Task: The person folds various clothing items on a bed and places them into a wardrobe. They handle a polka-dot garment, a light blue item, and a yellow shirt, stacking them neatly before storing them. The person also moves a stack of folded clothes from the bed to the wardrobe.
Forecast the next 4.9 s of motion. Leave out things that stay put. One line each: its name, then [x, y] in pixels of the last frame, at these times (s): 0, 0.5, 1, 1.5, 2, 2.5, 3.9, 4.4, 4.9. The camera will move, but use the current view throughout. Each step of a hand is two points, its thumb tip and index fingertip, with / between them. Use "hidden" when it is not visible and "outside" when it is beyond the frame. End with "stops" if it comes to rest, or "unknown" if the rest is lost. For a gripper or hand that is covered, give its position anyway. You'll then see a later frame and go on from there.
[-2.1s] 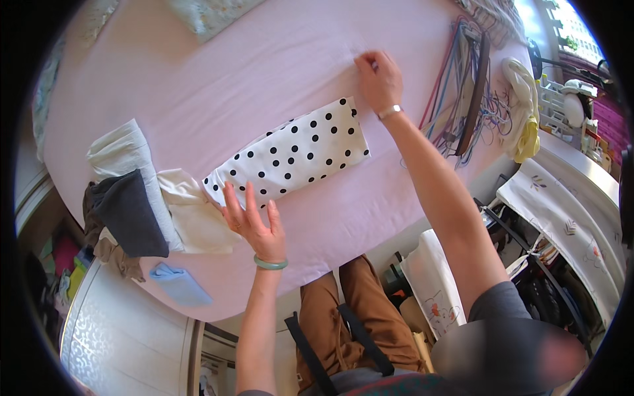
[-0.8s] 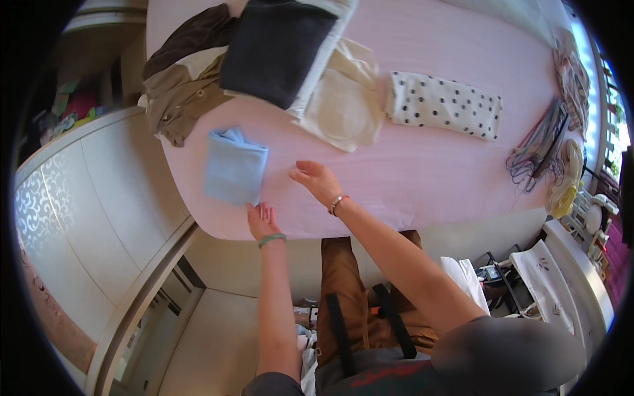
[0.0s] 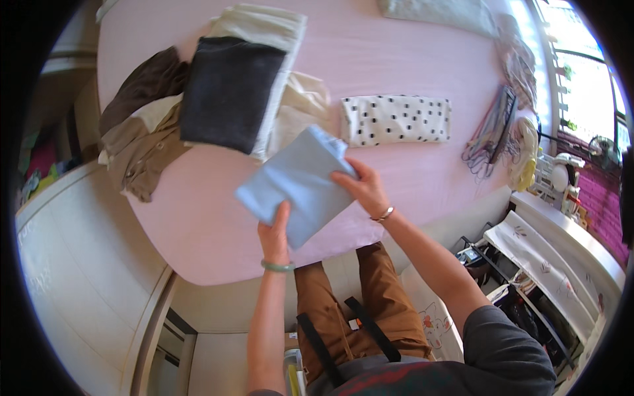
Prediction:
white polka-dot garment: [396, 120] [396, 120] [433, 120] [427, 112] [447, 181] [476, 253] [469, 272] [463, 272] [457, 272]
light blue folded garment: [297, 185] [408, 118] [412, 117] [408, 119] [442, 180] [485, 242] [475, 281] [466, 280] [458, 279]
left hand: [283, 204]/[278, 195] [378, 121]/[361, 123] [348, 128]/[332, 129] [366, 121]/[346, 110] [394, 170]/[381, 154] [465, 225]/[462, 213] [477, 274]/[477, 271] [464, 284]/[464, 283] [460, 269]/[463, 275]
right hand: [333, 176]/[334, 162] [420, 126]/[425, 120] [443, 111]/[438, 115] [414, 121]/[414, 126] [438, 186]/[436, 179] [469, 248]/[463, 245] [459, 287]/[452, 289] [429, 292]/[425, 288] [445, 287]/[440, 292]

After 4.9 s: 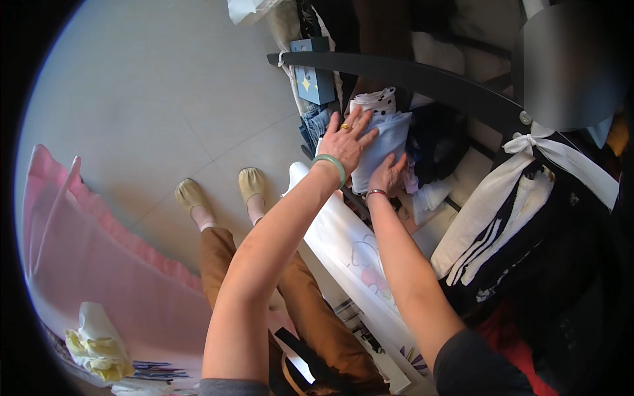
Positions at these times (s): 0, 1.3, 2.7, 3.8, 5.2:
white polka-dot garment: [374, 101] [359, 175] hidden hidden hidden
light blue folded garment: [381, 147] [381, 203] hidden hidden hidden
yellow and white shirt: [98, 346] [98, 346] outside [180, 366] [180, 366]
cream folded garment: [220, 371] [220, 371] [220, 371] [218, 371] [226, 395]
stack of dark grey and white folded clothes: [216, 381] [216, 381] [216, 381] [214, 375] [236, 355]
left hand: [350, 148]/[377, 126] [194, 299]/[185, 282] outside [234, 372]/[231, 365] [253, 359]/[254, 351]
right hand: [394, 154]/[404, 154] [244, 180]/[240, 158] outside [216, 370]/[211, 361] [219, 392]/[217, 386]

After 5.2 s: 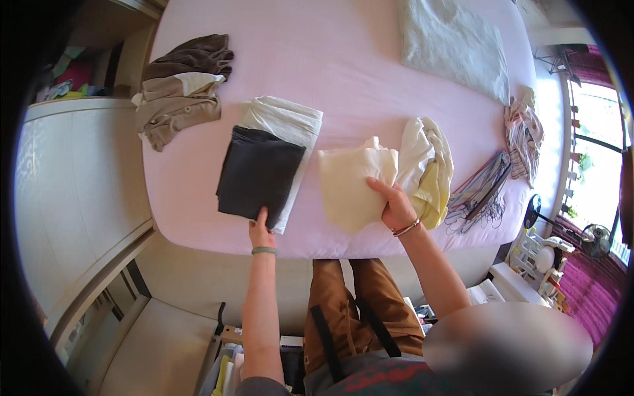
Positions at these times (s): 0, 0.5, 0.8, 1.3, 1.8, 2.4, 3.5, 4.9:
cream folded garment: [357, 185] [239, 236] [151, 272] [73, 292] [46, 303] hidden hidden hidden
white sliding wardrobe door with floral band: [74, 193] [74, 193] [74, 193] [74, 193] [74, 193] [37, 217] hidden hidden
left hand: [263, 208]/[259, 206] [227, 238]/[235, 217] [144, 281]/[154, 263] [66, 288]/[71, 269] [61, 318]/[64, 313] [58, 310]/[58, 312] unknown
right hand: [371, 179]/[364, 172] [268, 221]/[270, 219] [175, 204]/[178, 192] [77, 265]/[83, 266] unknown

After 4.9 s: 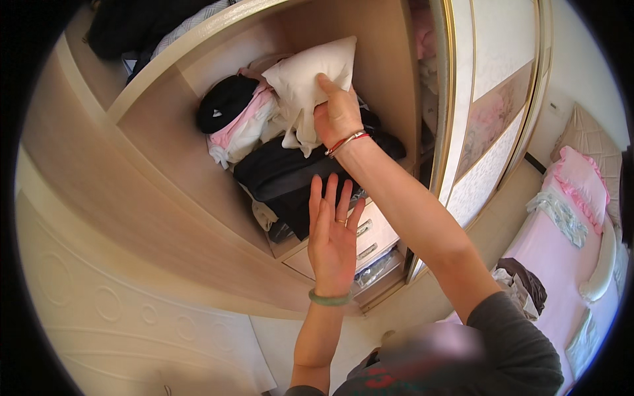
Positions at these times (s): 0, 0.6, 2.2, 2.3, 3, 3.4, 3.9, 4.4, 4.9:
cream folded garment: [307, 87] [221, 93] [241, 122] [241, 122] [241, 122] [241, 122] hidden hidden hidden
white sliding wardrobe door with floral band: [492, 119] [492, 119] [478, 123] [477, 125] [440, 137] [385, 154] [333, 171] [360, 193] [360, 193]
left hand: [321, 203]/[319, 177] [283, 199]/[278, 170] [428, 245]/[429, 231] [427, 245]/[429, 231] [426, 239]/[423, 224] [404, 259]/[398, 238] [362, 284]/[360, 259] [402, 289]/[403, 262] [498, 338]/[496, 329]
right hand: [319, 74]/[325, 63] [228, 70]/[229, 63] [435, 209]/[443, 201] [435, 208]/[442, 202] [422, 217]/[424, 219] [392, 248]/[390, 247] [347, 280]/[345, 268] [390, 281]/[383, 273] [504, 365]/[503, 361]

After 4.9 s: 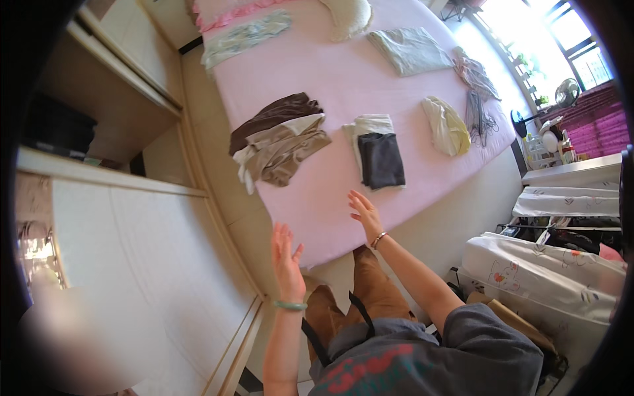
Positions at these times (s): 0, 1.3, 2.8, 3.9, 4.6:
stack of dark grey and white folded clothes: [378, 154] [375, 161] [301, 357] outside outside
left hand: [285, 238]/[278, 225] [371, 164]/[366, 170] outside/[306, 395] outside outside
right hand: [353, 198]/[350, 192] [400, 163]/[397, 166] [322, 302]/[311, 319] outside outside

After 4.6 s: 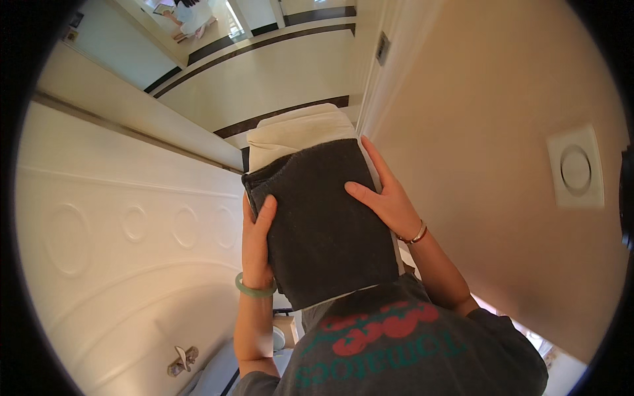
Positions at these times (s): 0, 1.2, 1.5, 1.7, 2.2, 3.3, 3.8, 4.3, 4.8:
stack of dark grey and white folded clothes: [317, 210] outside outside outside outside outside outside outside hidden
left hand: [268, 197]/[269, 179] outside outside outside outside outside unknown
right hand: [349, 186]/[361, 141] outside outside outside outside outside outside outside outside

